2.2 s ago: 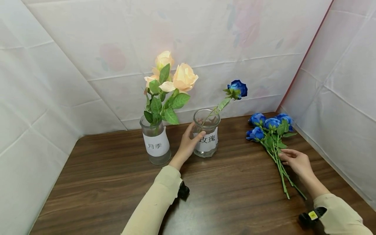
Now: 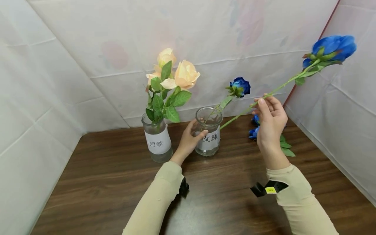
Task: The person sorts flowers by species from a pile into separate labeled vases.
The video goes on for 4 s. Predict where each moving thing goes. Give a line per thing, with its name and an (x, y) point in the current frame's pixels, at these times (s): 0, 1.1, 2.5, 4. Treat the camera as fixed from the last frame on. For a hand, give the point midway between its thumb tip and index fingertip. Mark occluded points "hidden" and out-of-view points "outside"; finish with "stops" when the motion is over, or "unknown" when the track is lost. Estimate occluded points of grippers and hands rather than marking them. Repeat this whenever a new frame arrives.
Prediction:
blue rose: (300, 76) (263, 91) (243, 94) (242, 92)
right hand: (257, 97) (221, 109) (220, 111) (272, 138)

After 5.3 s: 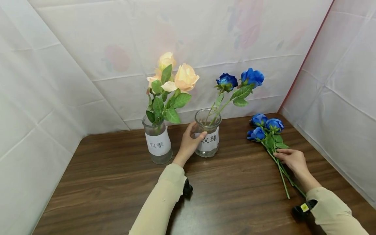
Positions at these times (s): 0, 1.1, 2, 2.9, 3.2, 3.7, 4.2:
blue rose: (274, 142) (282, 128) (289, 105) (284, 84) (268, 88) (253, 96) (246, 98)
right hand: (272, 152) (276, 140) (270, 118) (256, 95) (242, 101) (226, 110) (219, 113)

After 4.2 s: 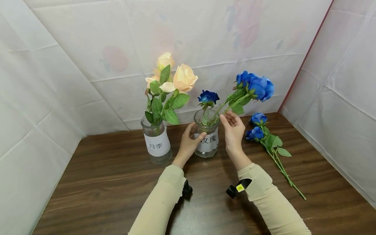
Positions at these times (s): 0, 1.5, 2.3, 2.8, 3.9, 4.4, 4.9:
blue rose: (246, 98) (235, 106) stops
blue rose: (269, 138) (269, 138) (269, 138) (268, 141) (281, 130) (283, 116) (292, 103)
right hand: (218, 113) (263, 144) (277, 154) (272, 157) (281, 152) (272, 143) (261, 132)

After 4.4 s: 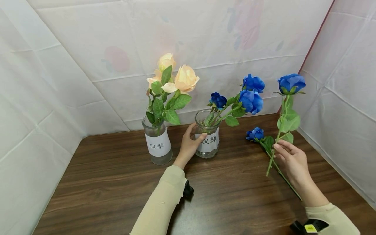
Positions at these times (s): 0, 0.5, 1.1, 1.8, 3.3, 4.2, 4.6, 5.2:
blue rose: (285, 116) (294, 104) (298, 93) (265, 86) (254, 100) stops
right hand: (272, 143) (261, 132) (244, 112) (224, 111) (218, 119) (264, 151) (273, 160) (272, 161)

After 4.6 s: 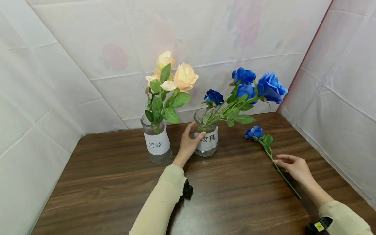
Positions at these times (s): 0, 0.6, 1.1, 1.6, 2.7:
blue rose: (269, 151) (270, 149) (276, 140) (295, 122) (233, 94)
right hand: (271, 158) (271, 159) (266, 151) (258, 128) (217, 112)

